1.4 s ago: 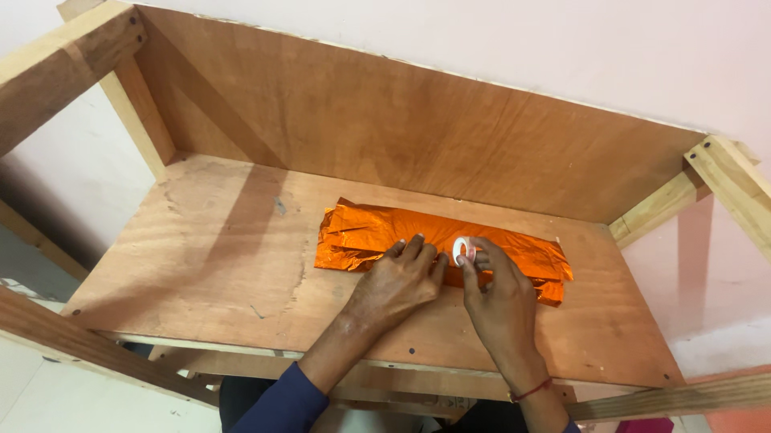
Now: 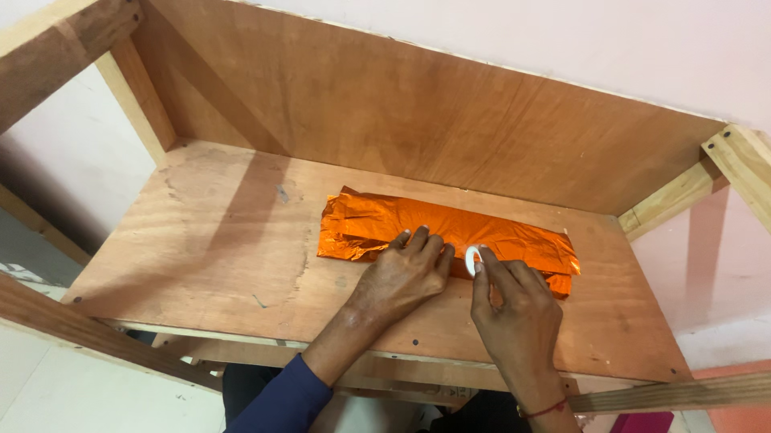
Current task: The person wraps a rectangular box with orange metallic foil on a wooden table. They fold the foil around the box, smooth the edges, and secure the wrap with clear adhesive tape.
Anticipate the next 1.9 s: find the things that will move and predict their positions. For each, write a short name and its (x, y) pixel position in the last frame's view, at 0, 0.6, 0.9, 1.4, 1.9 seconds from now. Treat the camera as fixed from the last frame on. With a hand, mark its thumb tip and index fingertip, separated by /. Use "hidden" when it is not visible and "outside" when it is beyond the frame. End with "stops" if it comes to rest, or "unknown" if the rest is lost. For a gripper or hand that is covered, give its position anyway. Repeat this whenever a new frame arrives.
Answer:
small white roll of clear tape: (473, 260) (473, 269) (472, 275) stops
right hand: (480, 271)/(481, 251) (477, 280)/(479, 257) (478, 286)/(480, 263) (477, 294)/(481, 271) (472, 295)/(476, 277)

